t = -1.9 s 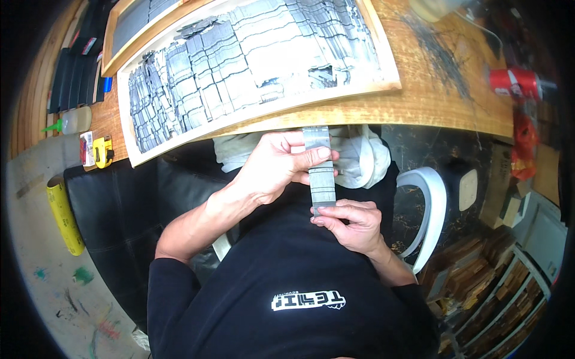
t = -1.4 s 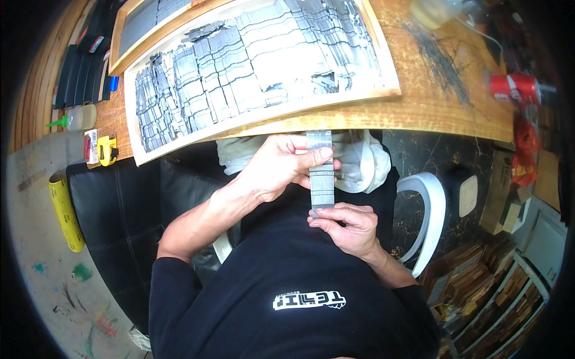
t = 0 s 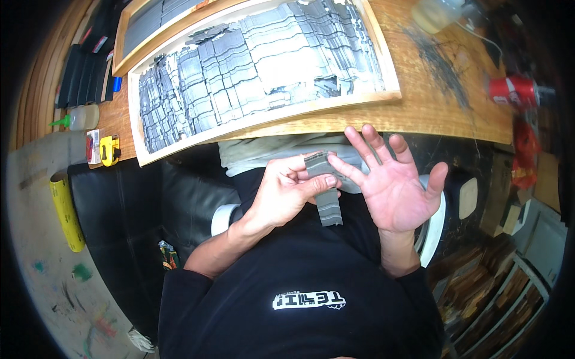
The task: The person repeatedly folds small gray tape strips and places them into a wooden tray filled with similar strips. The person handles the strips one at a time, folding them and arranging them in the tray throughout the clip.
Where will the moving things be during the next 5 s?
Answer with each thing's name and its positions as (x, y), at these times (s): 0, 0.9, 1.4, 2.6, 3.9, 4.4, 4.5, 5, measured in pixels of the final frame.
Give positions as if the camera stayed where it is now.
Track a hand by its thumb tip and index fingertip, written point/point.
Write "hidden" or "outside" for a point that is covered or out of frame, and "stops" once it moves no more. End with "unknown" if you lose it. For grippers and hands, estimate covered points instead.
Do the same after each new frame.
gray striped strip: (324, 190) (329, 198) hidden (312, 173) (295, 145) (302, 158) (313, 162) (310, 162)
white cloth: (292, 147) (292, 147) (292, 147) (292, 147) (315, 184) (342, 174) (347, 177) (333, 181)
left hand: (333, 180)/(335, 160) (338, 185)/(341, 174) unknown
right hand: (449, 170)/(396, 136) (453, 167)/(393, 138) (449, 158)/(390, 137) (325, 223)/(328, 208) (324, 168)/(323, 162) (352, 190)/(352, 169) (341, 193)/(343, 166) (329, 191)/(325, 172)

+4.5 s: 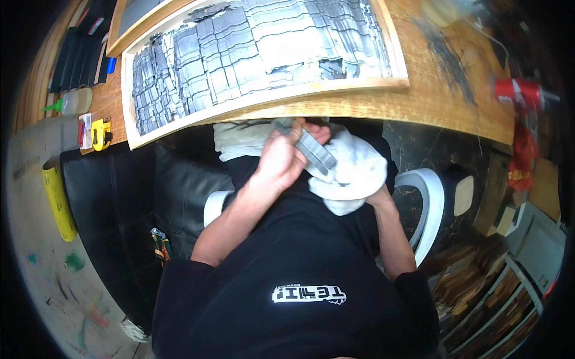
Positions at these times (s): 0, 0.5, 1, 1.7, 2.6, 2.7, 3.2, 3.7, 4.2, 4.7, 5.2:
gray striped strip: (311, 149) (308, 149) (300, 132) (318, 158) (318, 164) (319, 168) (331, 202) (328, 184) (324, 185) (323, 170) (324, 162)
white cloth: (346, 166) (332, 169) (333, 170) (359, 147) (350, 150) (353, 151) (328, 153) (327, 149) (321, 140) (295, 123) (295, 123)
left hand: (297, 120)/(306, 121) (304, 124)/(310, 128) (310, 129)/(317, 131) (318, 128)/(333, 125) (330, 171)/(344, 153) (331, 174)/(346, 160) (346, 194)/(352, 194) (341, 190)/(348, 190) (335, 196)/(340, 195) (328, 156)/(345, 158) (327, 147)/(336, 140)
right hand: (339, 182)/(341, 154) (327, 179)/(323, 160) (327, 175)/(326, 165) (329, 208)/(326, 188) (374, 159)/(377, 157) (385, 155)/(382, 146) (332, 163)/(332, 154) (344, 155)/(343, 140) (375, 122)/(379, 119) (330, 230)/(333, 205) (313, 217)/(316, 201)

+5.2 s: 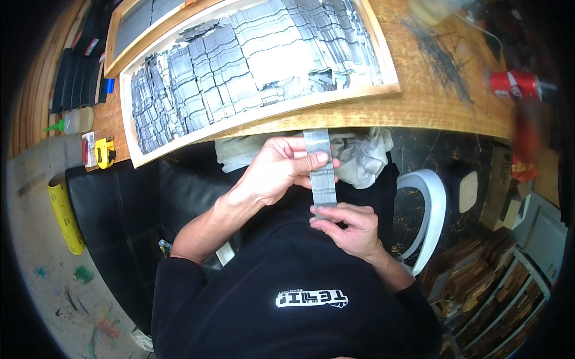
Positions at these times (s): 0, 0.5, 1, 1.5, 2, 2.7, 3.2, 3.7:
gray striped strip: (322, 171) (328, 158) (333, 109) (311, 175) (294, 177) (298, 183) stops
left hand: (324, 156)/(333, 148) (335, 172)/(340, 159) (345, 134)/(358, 111) (318, 160)/(325, 157) (304, 181)/(307, 169) (305, 188)/(310, 176) stops
right hand: (315, 225)/(316, 210) (341, 201)/(355, 159) (334, 124)/(331, 104) (311, 144)/(305, 144) (295, 176)/(294, 170) (304, 183)/(301, 171) (306, 184)/(309, 178) (308, 182)/(312, 177)

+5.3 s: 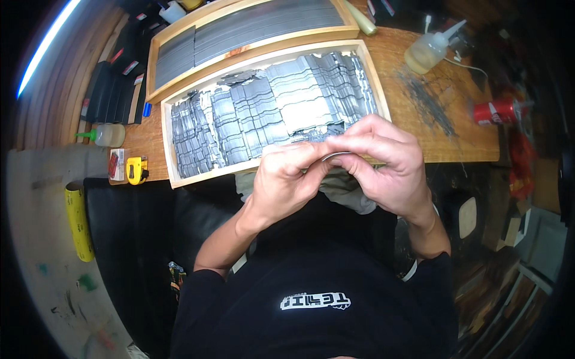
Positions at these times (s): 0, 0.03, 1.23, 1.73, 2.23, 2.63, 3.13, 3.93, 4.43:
gray striped strip: (335, 154) (333, 154) (311, 210) (317, 207) (314, 194) (312, 209) stops
left hand: (334, 162)/(342, 147) (332, 162)/(341, 147) (318, 216)/(320, 213) (325, 190)/(330, 189) (321, 202)/(323, 200) (314, 212)/(315, 210) (315, 212)/(319, 206) (318, 215)/(319, 207) (320, 214)/(321, 205)
right hand: (336, 160)/(333, 147) (335, 159)/(330, 145) (306, 213)/(305, 205) (320, 178)/(313, 179) (311, 199)/(308, 190) (304, 214)/(303, 205) (305, 213)/(304, 201) (308, 214)/(309, 206) (312, 212)/(312, 204)

